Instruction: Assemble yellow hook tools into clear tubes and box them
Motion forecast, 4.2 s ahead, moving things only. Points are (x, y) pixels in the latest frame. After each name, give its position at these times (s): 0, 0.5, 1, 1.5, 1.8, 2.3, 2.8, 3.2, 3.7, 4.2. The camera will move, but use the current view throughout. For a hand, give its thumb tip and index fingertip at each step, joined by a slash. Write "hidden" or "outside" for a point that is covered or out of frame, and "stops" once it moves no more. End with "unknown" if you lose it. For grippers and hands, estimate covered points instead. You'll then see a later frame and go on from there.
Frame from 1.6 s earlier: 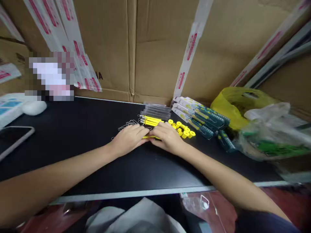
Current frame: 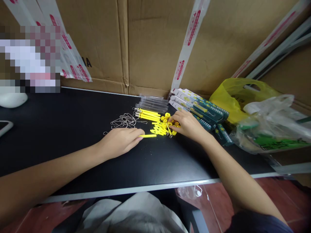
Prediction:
yellow plastic rod: (148, 136) (148, 135) (148, 135) (147, 135) (148, 136) (147, 141) (146, 139) (146, 142) (144, 142) (143, 136)
yellow round cap: hidden (161, 130) (158, 134) (155, 134) (152, 136) (148, 141) (140, 138) hidden hidden hidden
left hand: (141, 137)/(141, 137) (141, 136)/(142, 136) (141, 136)/(142, 136) (141, 136)/(142, 136) (141, 137)/(144, 136) (144, 143)/(144, 139) (141, 139)/(142, 141) (135, 141)/(139, 144) (133, 141)/(144, 140) (141, 138)/(141, 138)
right hand: (170, 126)/(170, 123) (162, 133)/(162, 130) (159, 138)/(158, 134) (158, 139)/(156, 134) (155, 140)/(156, 135) (149, 146)/(150, 140) (158, 134)/(158, 128) (155, 127)/(153, 124) (146, 121)/(145, 120) (149, 123)/(147, 123)

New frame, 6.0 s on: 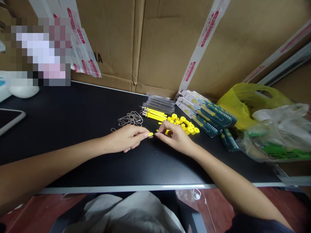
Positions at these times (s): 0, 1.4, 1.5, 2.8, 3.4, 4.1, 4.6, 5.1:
left hand: (149, 135)/(150, 141) (145, 138)/(145, 144) (145, 138)/(145, 144) (146, 139)/(143, 144) (145, 137)/(145, 140) (146, 138)/(143, 143) stops
right hand: (156, 134)/(161, 136) (153, 139)/(158, 139) (153, 139)/(158, 140) (152, 139)/(158, 141) (151, 138)/(153, 140) (152, 137)/(157, 140) (151, 137)/(157, 139) (153, 138)/(158, 141)

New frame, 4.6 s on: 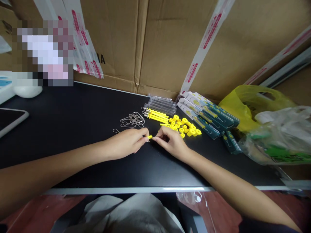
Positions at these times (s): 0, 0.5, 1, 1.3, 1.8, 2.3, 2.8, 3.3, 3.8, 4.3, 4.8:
left hand: (147, 139)/(145, 144) (148, 140)/(145, 144) (148, 140)/(144, 143) (149, 141)/(146, 143) (148, 140)/(149, 140) (149, 139)/(151, 141) (150, 138)/(152, 140) (150, 137)/(151, 142) (148, 142)/(144, 148) (147, 141)/(145, 146) (149, 140)/(154, 133)

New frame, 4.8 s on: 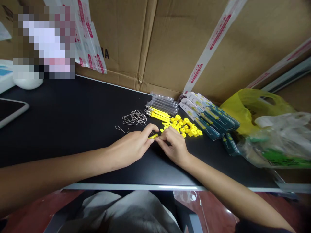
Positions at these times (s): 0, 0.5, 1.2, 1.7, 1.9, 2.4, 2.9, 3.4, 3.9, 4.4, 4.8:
yellow plastic rod: (153, 137) (156, 139) (157, 125) (149, 124) (145, 124) (137, 129) (140, 130) (140, 131) (143, 125) (151, 128) (152, 130)
yellow round cap: hidden hidden (151, 118) (152, 134) (148, 135) (132, 140) (133, 145) (133, 144) (135, 138) hidden hidden
small metal hook fitting: hidden hidden (165, 144) (143, 106) (140, 103) (145, 111) (148, 113) (149, 113) (151, 110) (161, 122) (162, 124)
clear plastic tube: hidden hidden hidden hidden hidden hidden hidden hidden (162, 102) (190, 100) (195, 100)
left hand: (152, 138)/(157, 132) (157, 140)/(161, 128) (149, 112)/(147, 108) (150, 112)/(148, 112) (146, 109)/(144, 106) (148, 115)/(147, 114) (148, 119)/(151, 121) (147, 125)/(149, 123) (151, 119)/(153, 117) (152, 130)/(152, 135) (153, 132)/(153, 136)
right hand: (156, 138)/(162, 145) (154, 144)/(155, 140) (159, 130)/(164, 134) (150, 142)/(155, 139) (149, 145)/(149, 140) (156, 134)/(153, 133) (170, 115)/(170, 111) (170, 112)/(169, 109) (174, 108)/(171, 104) (177, 112)/(179, 108) (177, 115)/(178, 108)

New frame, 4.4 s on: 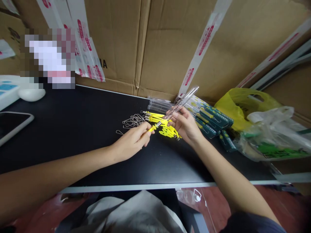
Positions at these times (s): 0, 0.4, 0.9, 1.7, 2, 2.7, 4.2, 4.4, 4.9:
yellow plastic rod: (150, 130) (151, 132) (152, 131) (151, 131) (150, 131) (144, 134) (142, 133) stops
small metal hook fitting: (159, 124) (160, 126) (161, 125) (161, 126) (158, 125) (155, 129) (153, 128) stops
clear plastic tube: (181, 104) (185, 103) (185, 107) (185, 103) (161, 104) (155, 110) stops
right hand: (172, 114)/(174, 110) (172, 117)/(173, 110) (168, 122)/(171, 115) (172, 113)/(172, 109) (169, 113)/(166, 107) (169, 126)/(169, 126) (161, 124)/(158, 132) (158, 127)/(157, 131) (154, 131)/(157, 132)

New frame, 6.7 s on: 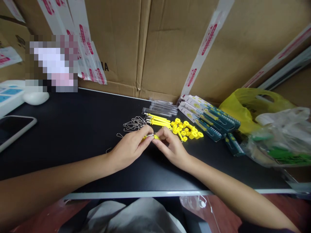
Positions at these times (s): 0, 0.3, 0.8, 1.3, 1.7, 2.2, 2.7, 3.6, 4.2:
yellow plastic rod: (144, 138) (143, 141) (142, 147) (140, 153) (141, 151) (141, 150) (142, 147) (141, 147) (134, 151)
clear plastic tube: (157, 113) (157, 113) (157, 113) (157, 113) (157, 113) (156, 109) (180, 112) (186, 112) (183, 114)
flat yellow plastic clip: (156, 137) (159, 137) (163, 137) (162, 132) (162, 130) (161, 128) (161, 127) (161, 130) (152, 132)
left hand: (153, 137)/(152, 139) (153, 137)/(151, 140) (153, 136)/(146, 145) (156, 137)/(159, 142) (155, 134)/(160, 135) (154, 134)/(160, 134) (154, 132)/(159, 132) (153, 131)/(157, 131) (151, 129)/(148, 133)
right hand: (153, 140)/(156, 141) (153, 140)/(158, 141) (157, 136)/(161, 139) (162, 130)/(158, 130) (169, 115)/(166, 114) (168, 113)/(166, 110) (174, 117)/(177, 116) (176, 118)/(180, 117) (173, 120)/(177, 119)

